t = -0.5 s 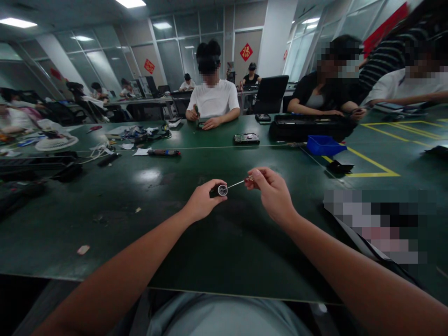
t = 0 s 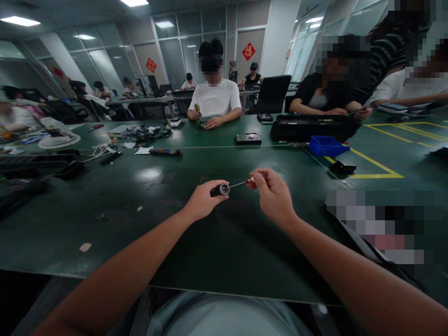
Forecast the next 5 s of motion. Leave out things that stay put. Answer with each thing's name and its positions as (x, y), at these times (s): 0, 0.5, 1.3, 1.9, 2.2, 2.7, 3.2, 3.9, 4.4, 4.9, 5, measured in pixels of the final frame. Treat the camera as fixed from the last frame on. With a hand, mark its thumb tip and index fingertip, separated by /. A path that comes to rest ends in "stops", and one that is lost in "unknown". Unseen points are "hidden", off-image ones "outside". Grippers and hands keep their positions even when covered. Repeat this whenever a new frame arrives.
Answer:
right hand: (254, 173)/(250, 176) (255, 171)/(250, 175) (241, 185)/(247, 189) (246, 183)/(240, 180) (248, 182)/(242, 180) (259, 167)/(255, 176) (255, 171)/(249, 176) (243, 186)/(240, 188) (247, 183)/(241, 185) (256, 171)/(249, 176) (257, 168)/(252, 176)

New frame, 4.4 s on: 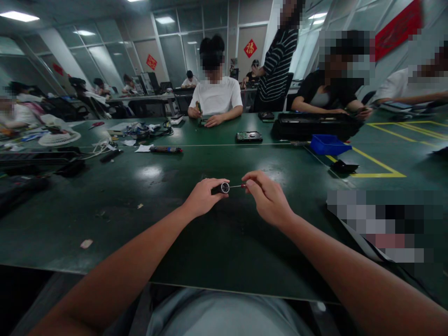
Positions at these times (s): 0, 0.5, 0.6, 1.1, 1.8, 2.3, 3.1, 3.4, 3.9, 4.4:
small red-handled screwdriver: (246, 186) (248, 179) (248, 183) (248, 179) (248, 183) (249, 181) (251, 181) (253, 179) stops
left hand: (228, 195)/(230, 182) (227, 193)/(231, 181) (226, 192)/(231, 180) (227, 193)/(231, 181) (229, 198)/(233, 185) (226, 192)/(231, 181) (228, 197)/(232, 184) (225, 189)/(227, 177) (229, 184)/(227, 183) (234, 198)/(233, 195)
right hand: (249, 181)/(242, 183) (257, 169)/(250, 174) (259, 166)/(253, 175) (255, 170)/(250, 174) (250, 176)/(247, 182) (260, 165)/(255, 174) (254, 172)/(252, 178) (258, 170)/(255, 175) stops

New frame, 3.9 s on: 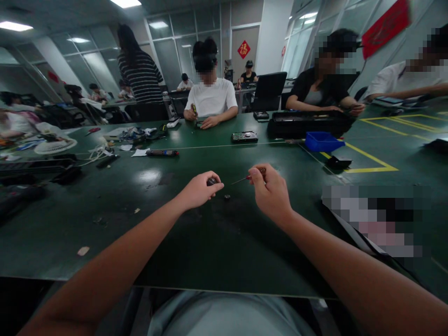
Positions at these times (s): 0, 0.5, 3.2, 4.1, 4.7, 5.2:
black cylindrical device body with silver rim: (212, 182) (220, 192) hidden hidden (203, 179) (218, 190)
left hand: (223, 185)/(221, 185) (229, 199)/(228, 196) unknown

